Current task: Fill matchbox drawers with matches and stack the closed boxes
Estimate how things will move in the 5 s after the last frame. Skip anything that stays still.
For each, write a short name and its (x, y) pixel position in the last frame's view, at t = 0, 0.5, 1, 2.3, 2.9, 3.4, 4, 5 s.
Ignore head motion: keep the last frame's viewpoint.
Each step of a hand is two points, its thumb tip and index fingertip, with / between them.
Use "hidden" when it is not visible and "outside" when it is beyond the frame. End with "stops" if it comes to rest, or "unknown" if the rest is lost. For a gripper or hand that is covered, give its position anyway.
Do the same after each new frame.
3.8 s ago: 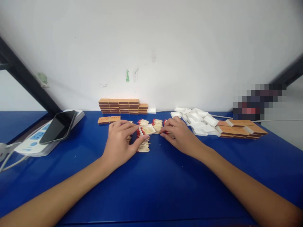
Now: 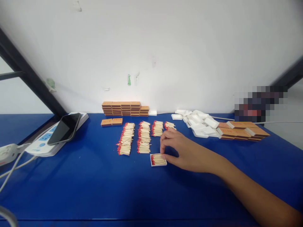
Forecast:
white matchbox drawer with matches: (158, 160) (158, 160) (158, 160) (157, 155) (156, 152) (154, 150) (159, 160) (158, 159)
right hand: (165, 155)/(165, 158) (164, 134)/(164, 136) (162, 136)/(164, 139) (164, 143)/(167, 148) (163, 141)/(165, 146) (160, 149)/(159, 152) (166, 134)/(165, 136) (162, 136)/(160, 139)

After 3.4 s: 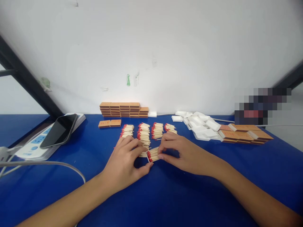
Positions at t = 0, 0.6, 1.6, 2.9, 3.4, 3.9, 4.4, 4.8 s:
white matchbox drawer with matches: (154, 154) (159, 165) (159, 164) (155, 151) (157, 162) (150, 153) (151, 147) (151, 146)
red-tipped match: hidden hidden hidden (165, 136) (162, 137) (158, 137) (159, 136) (159, 139)
left hand: (151, 161)/(150, 151) (155, 172)/(154, 162) (155, 171)/(154, 159) (151, 159)/(149, 148) (155, 173)/(149, 158) (151, 162)/(148, 150) (148, 154)/(145, 145) (147, 153)/(145, 144)
right hand: (161, 154)/(160, 157) (167, 137)/(166, 139) (162, 139)/(161, 142) (166, 134)/(166, 138) (166, 141)/(168, 138) (165, 136)/(166, 140) (166, 135)/(166, 138) (164, 138)/(165, 140)

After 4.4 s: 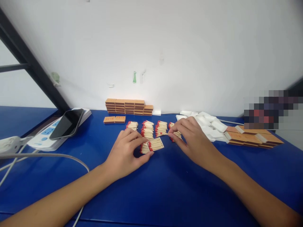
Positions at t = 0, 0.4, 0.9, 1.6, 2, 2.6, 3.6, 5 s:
white matchbox drawer with matches: (155, 144) (156, 143) (156, 144) (156, 144) (157, 144) (157, 146) (157, 146) (159, 151)
red-tipped match: (164, 134) (163, 136) (163, 136) (164, 136) (162, 138) (161, 138) (158, 141) hidden
left hand: (152, 151)/(150, 142) (151, 150)/(149, 141) (152, 150)/(150, 141) (152, 151)/(150, 141) (152, 151)/(151, 142) (153, 152)/(152, 142) (153, 151)/(153, 141) (154, 156)/(156, 146)
right hand: (171, 133)/(171, 136) (169, 136)/(170, 138) (169, 136)/(170, 137) (169, 136)/(170, 137) (167, 137)/(168, 139) (167, 138)/(168, 140) (163, 140)/(164, 142) (165, 137)/(167, 139)

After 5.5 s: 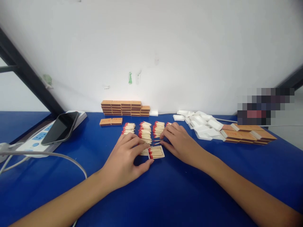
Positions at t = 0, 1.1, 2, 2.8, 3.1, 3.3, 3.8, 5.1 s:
white matchbox drawer with matches: (156, 153) (157, 156) (152, 147) (157, 157) (157, 159) stops
red-tipped match: hidden (161, 135) (156, 144) hidden hidden hidden hidden hidden
left hand: (152, 158)/(153, 147) (153, 160)/(154, 149) (149, 152)/(147, 144) (154, 162)/(154, 153) (155, 165)/(154, 156) stops
right hand: (161, 140)/(162, 141) (164, 136)/(162, 137) (162, 140)/(164, 143) (159, 152)/(158, 155) (158, 154)/(159, 157) (159, 154)/(161, 157) (160, 155)/(162, 157) (168, 136)/(162, 136)

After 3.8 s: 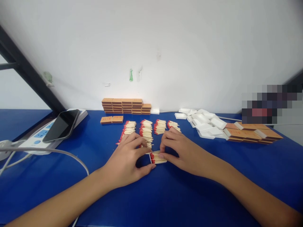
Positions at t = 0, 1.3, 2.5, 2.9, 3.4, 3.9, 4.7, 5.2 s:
white matchbox drawer with matches: (158, 158) (158, 158) (157, 154) (158, 157) (158, 156) (158, 156) (157, 152) (157, 152)
red-tipped match: hidden (162, 133) (158, 153) hidden hidden hidden hidden hidden
left hand: (155, 164)/(154, 155) (155, 164)/(155, 154) (154, 161)/(154, 150) (155, 163)/(154, 152) (155, 162)/(154, 152) (154, 162)/(154, 152) (154, 157)/(153, 147) (154, 158)/(154, 147)
right hand: (161, 153)/(164, 155) (169, 134)/(163, 134) (164, 141)/(162, 143) (166, 135)/(164, 136) (165, 135)/(163, 135) (165, 136)/(163, 137) (160, 138)/(161, 139) (157, 149)/(158, 148)

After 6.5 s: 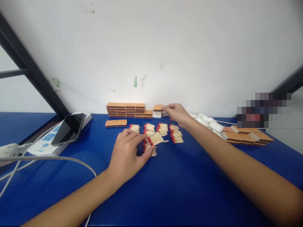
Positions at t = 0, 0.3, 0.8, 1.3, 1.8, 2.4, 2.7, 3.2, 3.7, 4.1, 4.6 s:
white matchbox drawer with matches: (155, 140) (152, 133) (156, 135) (159, 140) (162, 146) hidden hidden hidden hidden hidden hidden
orange matchbox sleeve: (159, 108) (171, 131) (168, 132) (160, 140) (166, 144) (177, 128) (179, 124) (188, 112) (147, 106) (136, 119) (137, 121)
left hand: (153, 146)/(150, 139) (149, 140)/(146, 132) (153, 143)/(151, 133) (155, 148)/(156, 133) (168, 158)/(159, 134) (153, 75)/(161, 86) (158, 74)/(166, 87) (198, 108)/(176, 119) (153, 102)/(139, 112) (140, 114)/(127, 122) (119, 124)/(113, 121)
right hand: (160, 107)/(164, 113) (175, 129)/(178, 135) (172, 133)/(175, 136) (166, 142)/(157, 133) (169, 143)/(155, 134) (187, 127)/(169, 118) (190, 122)/(172, 116) (197, 110)/(186, 106) (194, 113)/(183, 113) (183, 122)/(177, 126) (166, 124)/(165, 127)

